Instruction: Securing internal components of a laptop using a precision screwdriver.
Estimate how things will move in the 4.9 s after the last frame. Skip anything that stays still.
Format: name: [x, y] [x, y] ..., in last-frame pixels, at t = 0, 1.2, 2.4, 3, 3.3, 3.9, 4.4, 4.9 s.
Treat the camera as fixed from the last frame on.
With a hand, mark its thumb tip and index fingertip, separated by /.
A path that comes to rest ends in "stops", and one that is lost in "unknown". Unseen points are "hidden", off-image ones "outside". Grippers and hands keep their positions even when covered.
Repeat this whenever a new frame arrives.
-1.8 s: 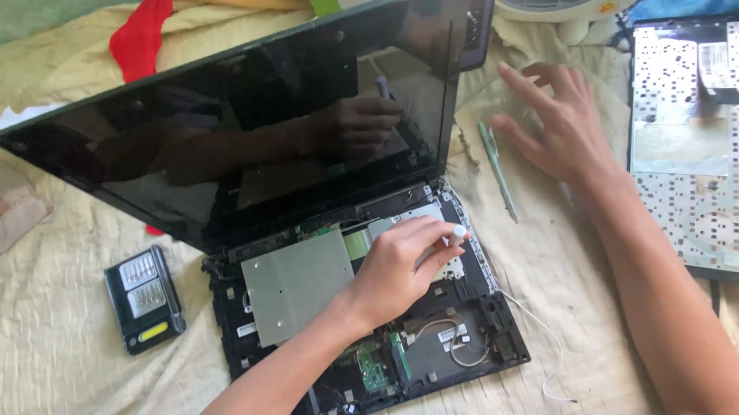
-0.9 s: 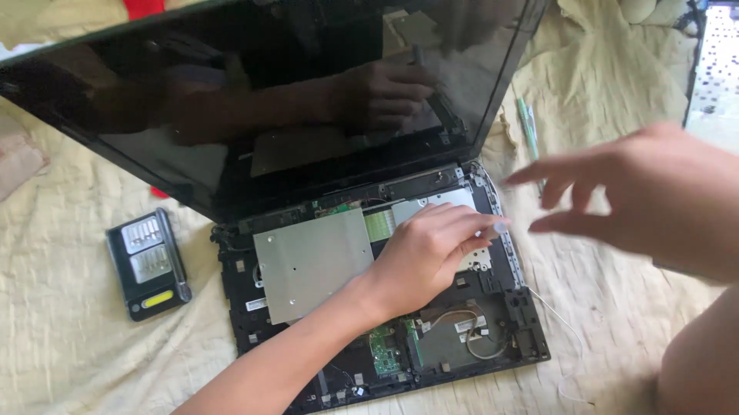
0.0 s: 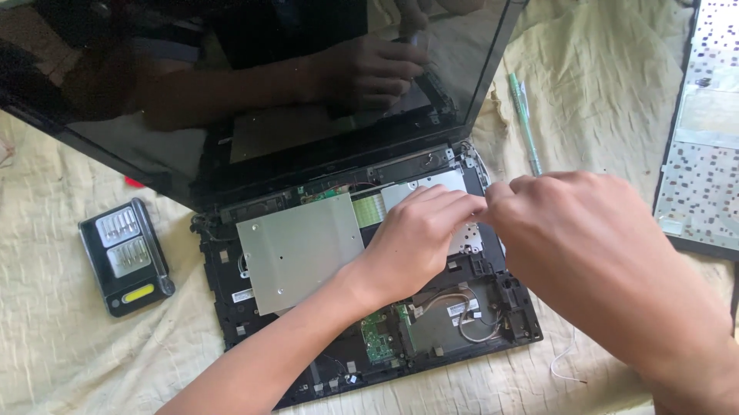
white precision screwdriver: hidden [485, 123] [478, 138] [477, 137] [472, 140] [477, 134] [480, 134] [479, 139]
left hand: [463, 218]/[484, 213] [472, 222]/[491, 183] [449, 258]/[443, 199] [450, 257]/[442, 203] [449, 256]/[441, 202] [449, 255]/[441, 196] [450, 252]/[441, 191] [449, 250]/[438, 187]
right hand: [541, 212]/[536, 244] [480, 109]/[491, 105] [489, 121]/[488, 132] [493, 115]/[484, 128] [485, 122]/[482, 132] [490, 118]/[485, 125] [497, 116]/[490, 127] [495, 121]/[491, 130]

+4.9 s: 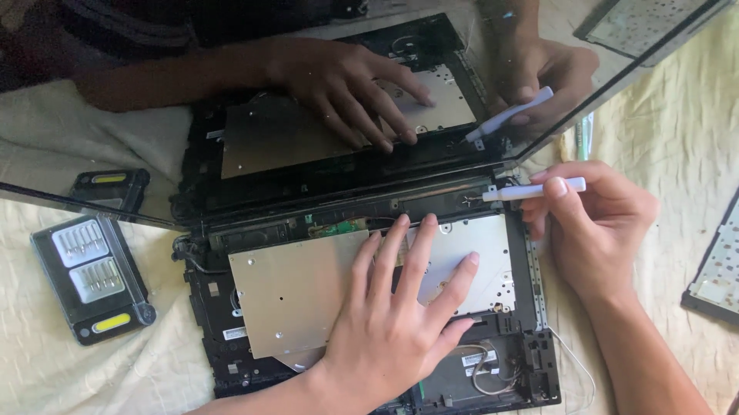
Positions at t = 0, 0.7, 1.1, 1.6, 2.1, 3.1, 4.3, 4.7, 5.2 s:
white precision screwdriver: [525, 191] [527, 189] [537, 187] [556, 198] [562, 215] [560, 222] [553, 339] [511, 386] outside
left hand: [472, 318]/[474, 256] [471, 315]/[475, 257] [471, 321]/[475, 262] [470, 334]/[475, 274] [470, 343]/[474, 281] [473, 352]/[477, 295] [445, 368]/[446, 331] outside/[463, 387] outside
right hand: [551, 176]/[541, 181] [551, 179]/[539, 179] [571, 178]/[549, 177] [599, 202]/[570, 190] [600, 218]/[577, 210] [604, 220]/[581, 217] [574, 338]/[562, 338] [524, 373]/[520, 359] [502, 405]/[502, 391]

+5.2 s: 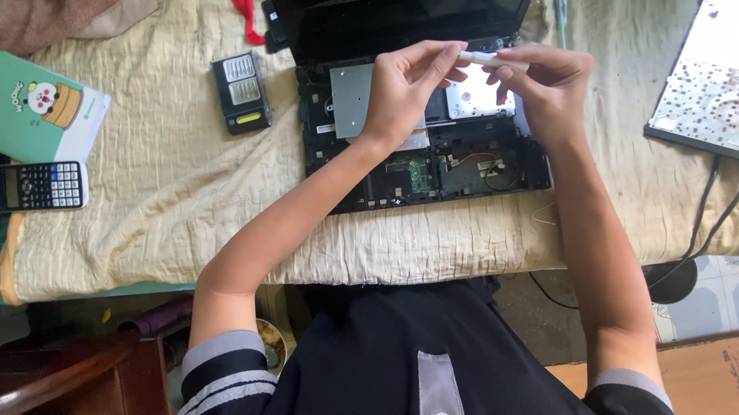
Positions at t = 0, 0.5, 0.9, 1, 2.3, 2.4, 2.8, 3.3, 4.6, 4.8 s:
white precision screwdriver: [491, 60] [526, 33] [493, 31] [492, 23] [489, 19] [487, 19] [487, 23] [484, 21] [491, 22] [484, 22]
left hand: [455, 56]/[468, 47] [424, 44]/[436, 81] [427, 33]/[424, 68] [429, 30]/[432, 57] [435, 13]/[441, 45] [437, 12]/[441, 46] [439, 14]/[442, 47] [438, 15]/[443, 47] [448, 17]/[452, 50] [445, 17]/[451, 49]
right hand: [497, 69]/[497, 58] [541, 19]/[532, 23] [506, 21]/[502, 21] [499, 18]/[499, 15] [507, 10]/[499, 13] [504, 7]/[498, 12] [504, 12]/[497, 16] [505, 7]/[494, 15] [501, 13]/[501, 10] [493, 15]/[489, 14]

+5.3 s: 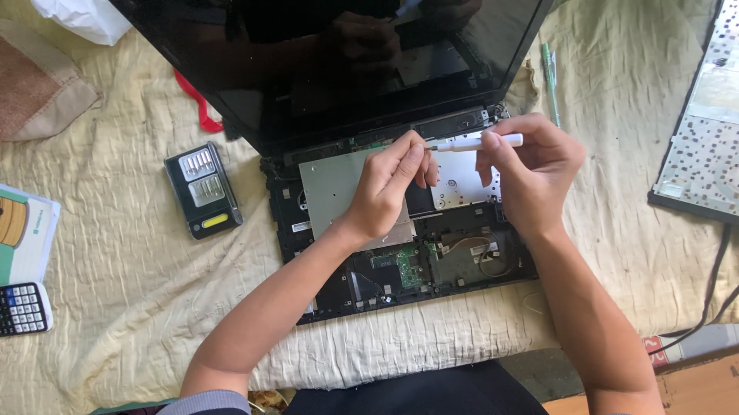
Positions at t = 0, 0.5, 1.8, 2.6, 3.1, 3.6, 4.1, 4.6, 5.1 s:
white precision screwdriver: [473, 144] [478, 145] [505, 142] [484, 128] [486, 127] [490, 129] [492, 122] stops
left hand: [418, 147]/[427, 178] [422, 147]/[429, 179] [430, 153]/[444, 151] [445, 160]/[456, 167] [447, 159]/[456, 164] [450, 165]/[459, 170] [442, 161]/[447, 148] [441, 156]/[447, 147] [436, 152]/[445, 141]
right hand: [490, 132]/[491, 132] [491, 134]/[492, 136] [515, 124]/[520, 129] [469, 119]/[476, 122] [470, 119]/[478, 120] [471, 123]/[481, 124] [505, 93]/[505, 117] [503, 91]/[502, 108] [503, 93]/[497, 101]

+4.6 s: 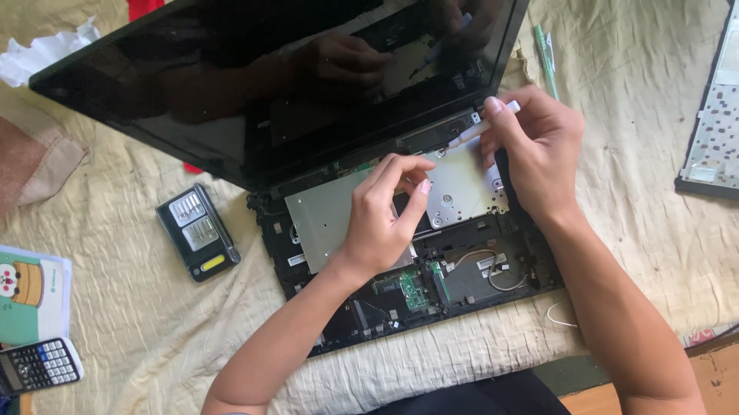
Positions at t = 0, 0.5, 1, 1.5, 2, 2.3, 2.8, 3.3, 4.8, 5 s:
white precision screwdriver: [480, 127] [479, 129] [477, 134] [474, 134] [475, 134] [475, 134] [473, 132] [472, 133] [463, 119] [484, 118]
left hand: [426, 184]/[432, 172] [421, 179]/[430, 165] [422, 184]/[430, 168] [422, 187]/[431, 169] [423, 186]/[431, 171] [423, 188]/[432, 172] [420, 188]/[431, 173] [420, 189]/[428, 173] [418, 194]/[424, 182] [415, 196]/[425, 185]
right hand: [489, 101]/[489, 119] [488, 102]/[484, 111] [494, 103]/[488, 116] [488, 103]/[482, 119] [492, 102]/[486, 117] [487, 105]/[483, 118] [488, 103]/[483, 118] [484, 104]/[481, 115] [444, 106]/[473, 107] [489, 120]/[500, 105]

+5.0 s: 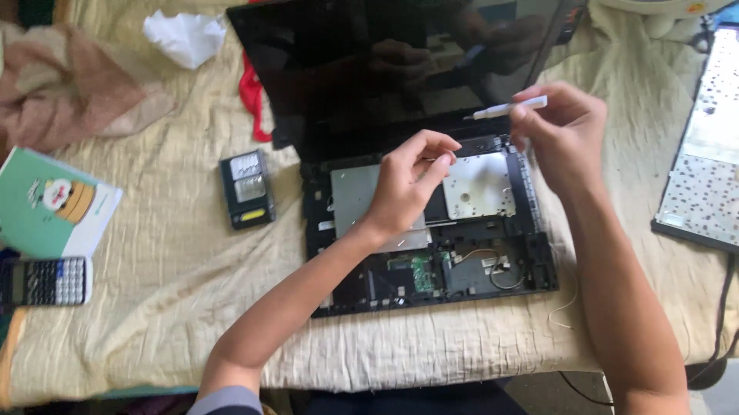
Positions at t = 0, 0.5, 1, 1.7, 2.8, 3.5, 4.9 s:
white precision screwdriver: [506, 110] [485, 113] [479, 130] [478, 125] [472, 139] stops
left hand: [448, 157]/[456, 152] [485, 128]/[483, 134] [471, 125]/[475, 122] [472, 143]/[469, 141] [474, 153]/[472, 152] [474, 154]/[473, 153] [481, 155]/[469, 156]
right hand: [509, 109]/[518, 103] [477, 114]/[481, 113] [463, 133]/[467, 126] [467, 123]/[478, 128] [463, 130]/[478, 138] [462, 134]/[480, 139] [456, 140]/[485, 146]

